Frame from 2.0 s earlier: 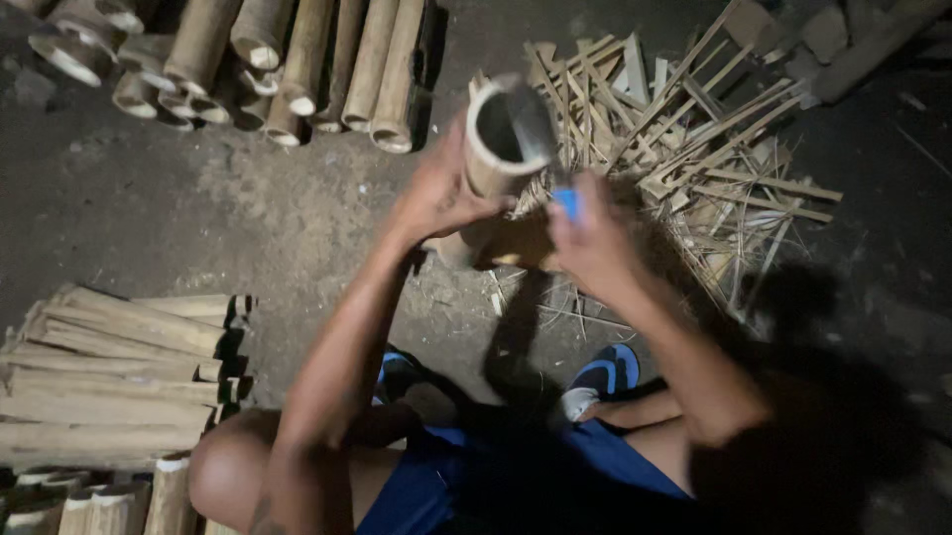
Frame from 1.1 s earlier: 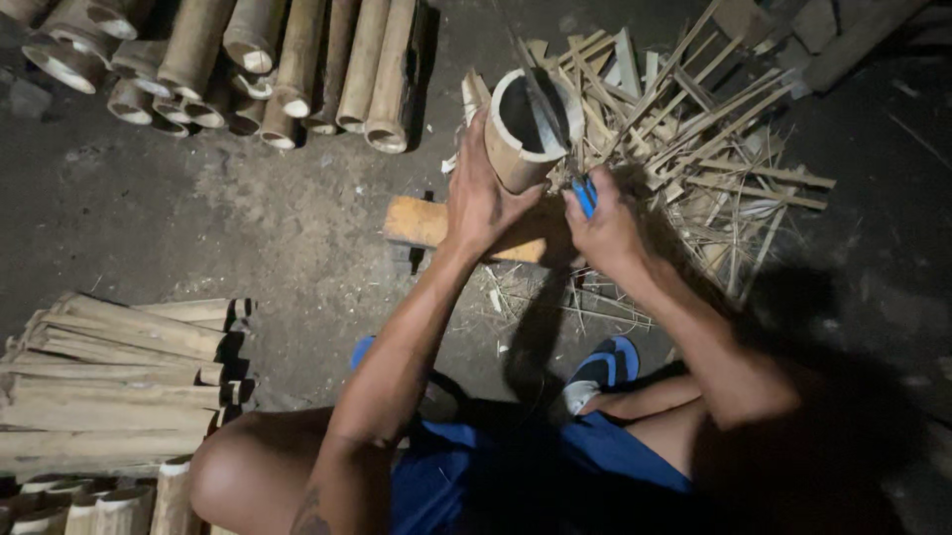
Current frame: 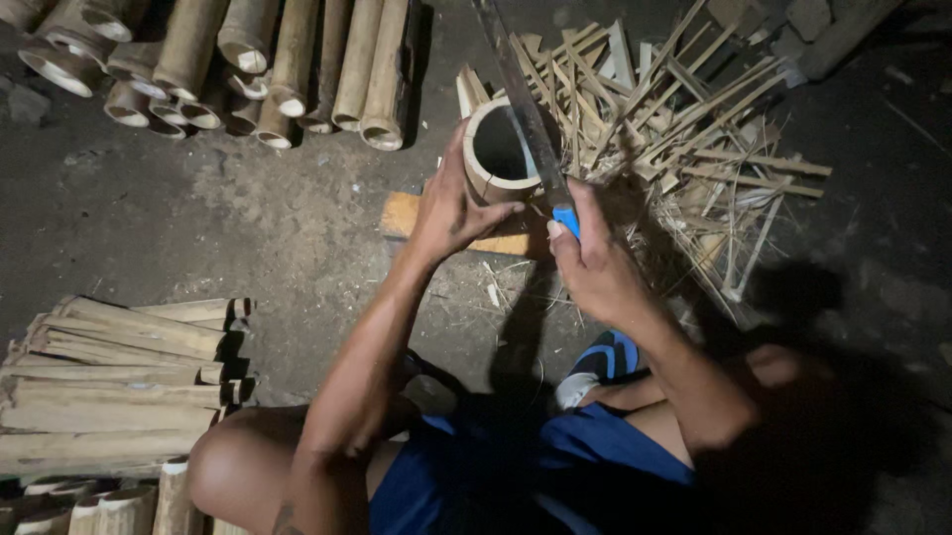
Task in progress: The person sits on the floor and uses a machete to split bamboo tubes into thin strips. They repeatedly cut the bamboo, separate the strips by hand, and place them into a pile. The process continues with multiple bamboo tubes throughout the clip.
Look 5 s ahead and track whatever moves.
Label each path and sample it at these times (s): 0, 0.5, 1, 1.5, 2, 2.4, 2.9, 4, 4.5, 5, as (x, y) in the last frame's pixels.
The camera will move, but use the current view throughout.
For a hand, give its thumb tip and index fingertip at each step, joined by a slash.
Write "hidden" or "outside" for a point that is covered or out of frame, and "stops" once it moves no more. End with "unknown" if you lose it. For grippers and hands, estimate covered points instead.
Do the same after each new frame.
machete with blue handle: (533, 131) (526, 119) (513, 127) (525, 120) (539, 144) (568, 137) (532, 138) (558, 131) (546, 127) (500, 107)
pale bamboo tube with white interior: (503, 163) (497, 145) (491, 147) (519, 134) (508, 173) (510, 163) (502, 152) (500, 169) (498, 143) (497, 135)
left hand: (527, 210)/(467, 109) (510, 190)/(451, 110) (522, 187)/(443, 115) (536, 174)/(457, 101) (504, 237)/(480, 124) (507, 238)/(474, 109) (516, 202)/(452, 128) (495, 240)/(457, 118) (513, 203)/(445, 114) (521, 184)/(436, 122)
right hand: (555, 221)/(557, 174) (544, 198)/(567, 152) (520, 213)/(531, 217) (557, 206)/(576, 158) (565, 242)/(569, 199) (579, 240)/(586, 205) (554, 206)/(578, 170) (569, 239)/(567, 213) (549, 217)/(559, 210) (561, 197)/(570, 181)

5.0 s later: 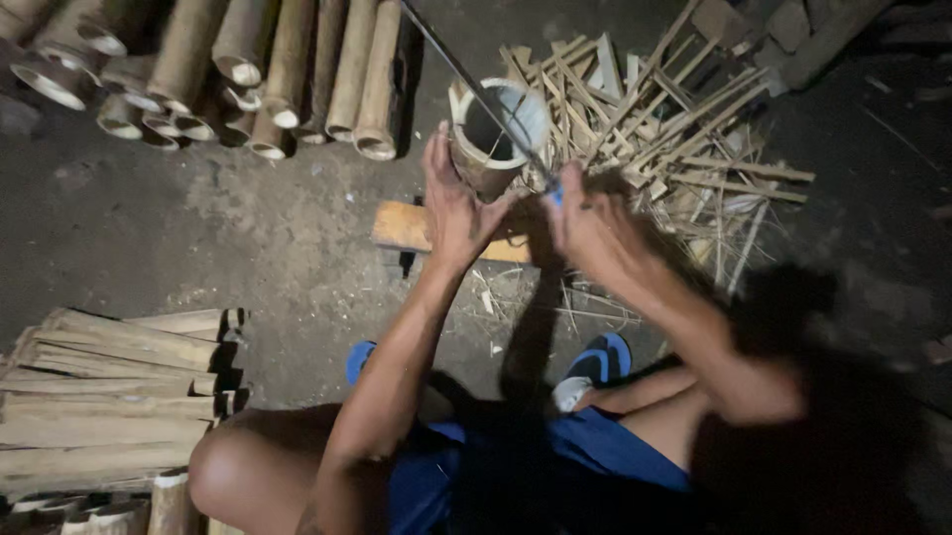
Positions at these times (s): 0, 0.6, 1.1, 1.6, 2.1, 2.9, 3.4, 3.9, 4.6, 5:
machete with blue handle: (498, 119) (492, 167) (524, 139) (511, 114) (511, 117) hidden hidden hidden hidden (510, 205)
pale bamboo tube with white interior: (495, 146) (467, 185) (484, 161) (482, 155) (491, 156) (477, 141) (461, 181) (457, 175) (471, 192) (427, 154)
bunch of split bamboo strips: hidden hidden hidden hidden hidden hidden hidden (500, 221) (497, 198) (533, 243)
left hand: (520, 193)/(436, 134) (468, 235)/(441, 144) (479, 239)/(428, 126) (498, 207)/(430, 126) (513, 194)/(451, 122) (500, 174)/(441, 125) (492, 129)/(493, 91) (496, 117)/(485, 85) (511, 96)/(497, 71) (425, 69)/(416, 43)
right hand: (558, 205)/(567, 190) (532, 258)/(531, 210) (574, 244)/(585, 224) (541, 202)/(555, 191) (545, 197)/(553, 194) (532, 240)/(555, 211) (468, 184)/(495, 120) (494, 204)/(519, 194) (472, 178)/(498, 117) (548, 228)/(559, 221)

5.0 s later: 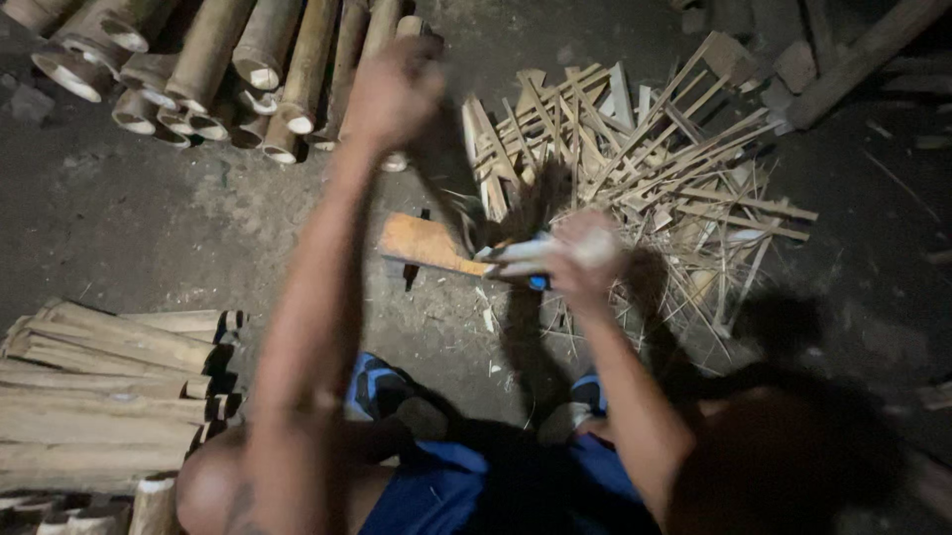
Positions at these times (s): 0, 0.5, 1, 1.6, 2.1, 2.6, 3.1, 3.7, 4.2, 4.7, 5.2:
pale bamboo tube with white interior: (440, 160) (417, 173) (469, 168) (454, 185) (496, 214) (452, 196) (470, 186) (406, 196) (442, 189) (471, 202) (427, 177)
bunch of split bamboo strips: (538, 256) (606, 258) (565, 243) (513, 269) (600, 238) (574, 231) (509, 217) (593, 238) (585, 232) (506, 240) (557, 257)
left hand: (445, 78)/(438, 53) (374, 64)/(380, 61) (466, 72)/(454, 61) (430, 99)/(418, 90) (522, 236)/(496, 210) (442, 126)/(415, 100) (499, 151)/(469, 144) (345, 120)/(343, 137) (465, 116)/(440, 125) (507, 134)/(507, 122) (398, 102)/(402, 99)
right hand: (555, 242)/(566, 236) (695, 232)/(696, 236) (579, 217)/(606, 218) (521, 270)/(541, 254) (663, 157)/(707, 155) (585, 176)/(611, 164) (488, 182)/(506, 160) (688, 206)/(699, 183) (605, 180)/(648, 160) (506, 183)/(524, 156) (582, 238)/(604, 216)

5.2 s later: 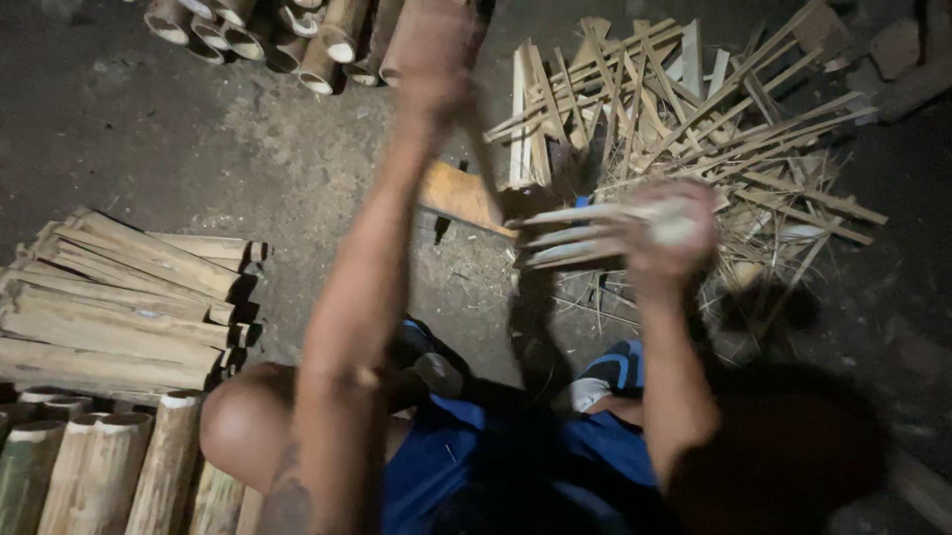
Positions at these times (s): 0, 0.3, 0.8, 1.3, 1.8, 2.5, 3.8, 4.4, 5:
pale bamboo tube with white interior: (473, 131) (438, 147) (510, 150) (513, 138) (447, 137) hidden hidden hidden hidden
bunch of split bamboo strips: (602, 235) (630, 240) (541, 201) (550, 216) (609, 260) (569, 165) (341, 284) (327, 276) (327, 276)
bamboo tube with dark damaged side: (441, 42) (441, 42) (441, 42) (441, 42) (441, 42) (441, 42) (441, 42) outside (497, 82)
left hand: (455, 42)/(458, 40) (366, 69)/(377, 68) (528, 68)/(545, 96) (505, 60)/(505, 67) (429, 84)/(426, 77) (558, 176)/(556, 110) (395, 181)/(359, 150) (457, 92)/(413, 68) (482, 151)/(462, 144)
right hand: (633, 217)/(661, 197) (686, 201)/(719, 182) (544, 156)/(575, 135) (567, 198)/(597, 181) (665, 226)/(695, 214) (617, 129)/(645, 118) (439, 174)/(439, 169) (460, 166)/(459, 162) (536, 198)/(515, 188)

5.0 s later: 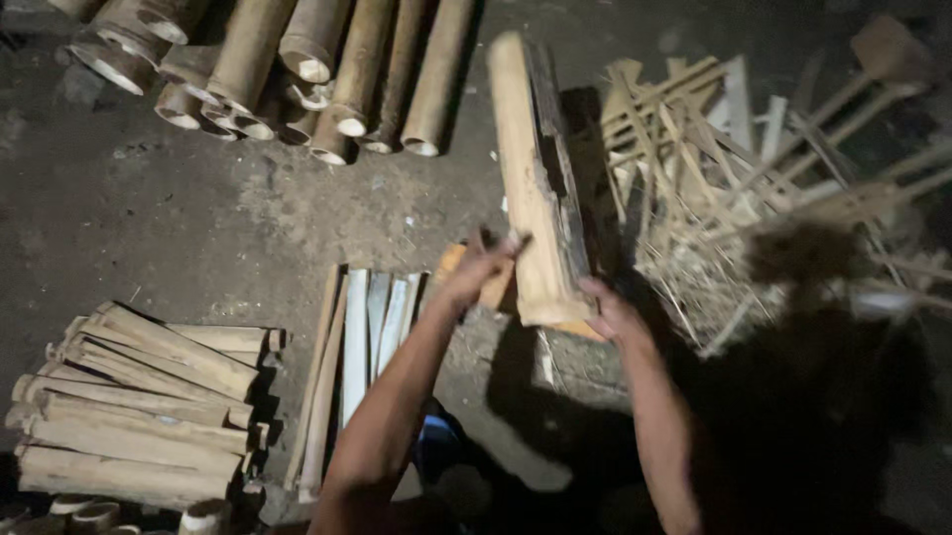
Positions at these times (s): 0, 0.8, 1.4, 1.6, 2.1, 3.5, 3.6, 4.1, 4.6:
machete with blue handle: (626, 293) (613, 299) (677, 344) (723, 369) outside (733, 426) (790, 455) (719, 396) outside
bamboo tube with dark damaged side: (538, 181) (592, 256) (609, 308) (611, 327) (619, 330) (612, 285) (613, 297) (627, 310) (614, 309)
left hand: (522, 243)/(498, 226) (581, 305)/(520, 215) (599, 322)/(539, 215) (603, 340)/(546, 238) (613, 343)/(547, 247) (637, 308)/(543, 207) (597, 313)/(551, 187) (606, 319)/(559, 200) (590, 323)/(542, 208)
right hand: (580, 282)/(556, 266) (593, 327)/(590, 320) (638, 387)/(642, 354) (669, 411)/(681, 375) (748, 510)/(760, 466) (691, 439)/(704, 373) (727, 442)/(757, 387) (666, 407)/(691, 374) (812, 504)/(836, 478)

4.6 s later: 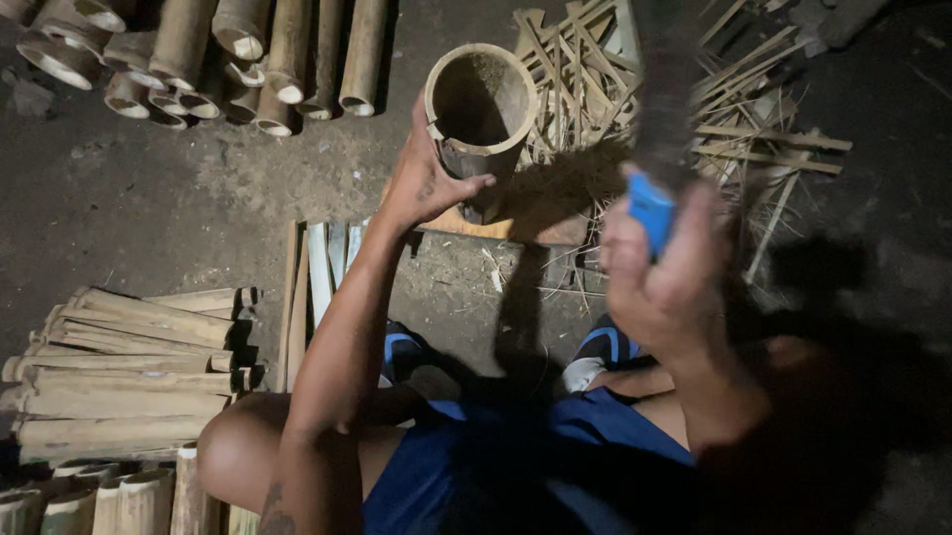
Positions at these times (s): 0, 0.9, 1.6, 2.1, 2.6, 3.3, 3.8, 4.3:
machete with blue handle: (663, 111) (531, 120) (531, 111) (543, 121) (515, 135) (521, 126) (547, 120) (564, 128)
bamboo tube with dark damaged side: (480, 131) (499, 125) (501, 111) (490, 145) (490, 152) (494, 131) (515, 124) (517, 161)
left hand: (491, 184)/(428, 83) (521, 165)/(442, 80) (535, 151)/(435, 107) (494, 191)/(440, 74) (499, 203)/(430, 95) (505, 197)/(432, 87) (532, 172)/(445, 95) (512, 206)/(464, 90)
right hand: (621, 217)/(630, 191) (535, 195)/(550, 204) (535, 188)/(553, 165) (569, 218)/(581, 182) (548, 232)/(557, 207) (541, 204)/(558, 187) (563, 175)/(578, 169) (582, 234)/(599, 202)

